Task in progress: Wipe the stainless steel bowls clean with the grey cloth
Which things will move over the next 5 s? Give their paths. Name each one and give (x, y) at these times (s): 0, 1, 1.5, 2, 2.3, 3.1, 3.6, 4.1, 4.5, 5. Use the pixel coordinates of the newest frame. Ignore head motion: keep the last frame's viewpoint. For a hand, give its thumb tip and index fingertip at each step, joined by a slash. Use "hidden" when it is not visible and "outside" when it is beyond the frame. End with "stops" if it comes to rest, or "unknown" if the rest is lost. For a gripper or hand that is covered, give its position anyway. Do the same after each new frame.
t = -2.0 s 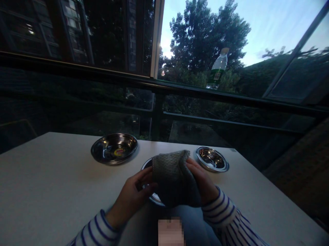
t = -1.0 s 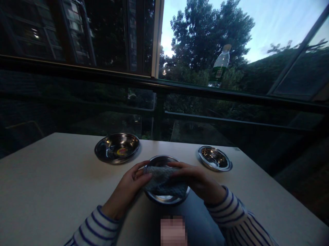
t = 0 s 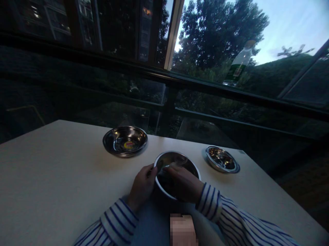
grey cloth: (170, 171) (168, 177) (164, 179) (163, 194) (159, 179) (157, 184) (166, 195) (161, 190) (161, 175) (162, 195)
deep stainless steel bowl: (177, 176) (179, 184) (176, 185) stops
left hand: (157, 168)/(159, 165) (161, 165)/(165, 171) (154, 166)/(158, 173) (155, 165)/(158, 172) (152, 166)/(155, 173) (156, 167)/(159, 170) stops
right hand: (168, 183)/(163, 172) (169, 184)/(166, 178) (166, 185)/(163, 183) (167, 200)/(164, 202) (162, 187)/(161, 188) (164, 188)/(162, 189) (166, 200)/(167, 202) (163, 195)/(164, 197) (165, 179)/(163, 180) (166, 197)/(165, 200)

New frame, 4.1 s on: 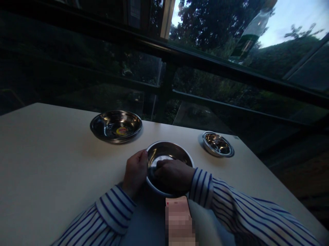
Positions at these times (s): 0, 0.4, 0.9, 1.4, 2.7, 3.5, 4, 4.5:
grey cloth: (157, 175) (156, 160) (157, 179) (156, 177) (164, 162) (159, 159) (155, 159) (173, 173)
right hand: (158, 179)/(159, 181) (160, 164)/(158, 165) (162, 181)/(160, 184) (161, 179)/(160, 182) (165, 165)/(166, 166) (162, 162)/(160, 162) (160, 163)/(158, 163) (176, 173)/(176, 173)

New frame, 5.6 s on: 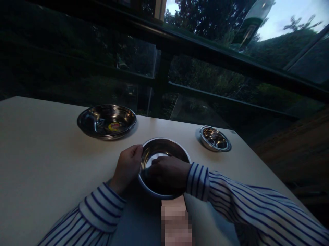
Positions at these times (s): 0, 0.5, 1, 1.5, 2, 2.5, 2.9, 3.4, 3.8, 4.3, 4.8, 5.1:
grey cloth: (152, 174) (148, 167) (161, 178) (163, 176) (164, 171) (167, 177) (152, 163) (172, 168) (153, 162) (167, 169) (159, 181) (152, 166)
deep stainless steel bowl: (164, 168) (164, 166) (165, 167) (166, 168) (165, 167) (167, 170) (167, 170) (169, 168) (168, 168) (169, 168) (169, 174) (165, 170)
right hand: (157, 179)/(153, 179) (153, 173)/(149, 173) (168, 180)/(162, 181) (169, 174)/(167, 176) (168, 171)/(166, 171) (171, 180)/(168, 180) (153, 166)/(150, 164) (180, 175)/(175, 177) (155, 163)/(153, 163) (170, 162)/(170, 165) (165, 190)/(161, 191) (155, 169)/(149, 167)

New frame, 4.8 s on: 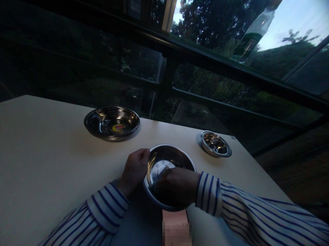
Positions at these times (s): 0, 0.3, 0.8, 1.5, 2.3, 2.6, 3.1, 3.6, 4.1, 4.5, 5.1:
grey cloth: (160, 184) (153, 168) (154, 161) (157, 157) (159, 158) (153, 164) (156, 160) (160, 157) (159, 156) (152, 168) (150, 163)
deep stainless steel bowl: (170, 177) (167, 173) (167, 169) (166, 165) (166, 164) (167, 164) (166, 164) (167, 165) (167, 164) (168, 166) (166, 163)
left hand: (151, 151)/(154, 159) (150, 150)/(152, 157) (148, 149)/(151, 153) (146, 148)/(149, 154) (145, 147)/(149, 153) (144, 147)/(148, 154) (144, 147)/(148, 155) (145, 148)/(149, 153) (145, 148)/(149, 154) (144, 148)/(149, 155) (142, 147)/(147, 155)
right hand: (166, 194)/(161, 194) (156, 172)/(150, 169) (158, 165)/(153, 165) (159, 156)/(157, 154) (161, 158)/(158, 155) (157, 167)/(153, 165) (160, 161)/(155, 159) (162, 157)/(159, 155) (161, 157)/(157, 155) (155, 170)/(151, 170) (155, 167)/(151, 167)

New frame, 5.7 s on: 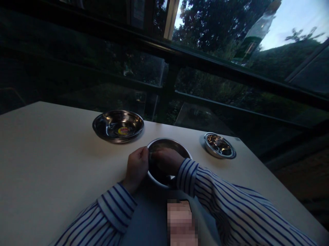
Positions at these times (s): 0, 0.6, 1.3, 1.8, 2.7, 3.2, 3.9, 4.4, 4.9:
grey cloth: (155, 161) (167, 158) (168, 161) (171, 167) (153, 159) (160, 175) (153, 154) (150, 159) (162, 180)
right hand: (159, 161)/(154, 161) (165, 152)/(166, 154) (166, 154)/(164, 155) (175, 168)/(171, 169) (154, 162)/(149, 159) (168, 181)/(160, 179) (154, 145)/(153, 143) (146, 164)/(142, 159) (171, 186)/(161, 185)

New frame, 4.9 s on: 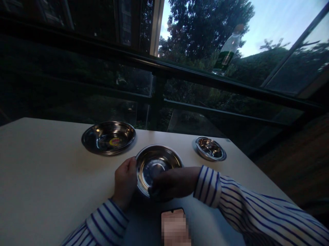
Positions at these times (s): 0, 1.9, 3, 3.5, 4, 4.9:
grey cloth: (156, 189) (162, 174) (157, 185) (147, 174) (147, 167) (159, 163)
right hand: (165, 195)/(155, 195) (160, 163)/(160, 165) (164, 188)/(158, 190) (148, 178)/(141, 178) (146, 165)/(142, 163) (154, 160)/(153, 160)

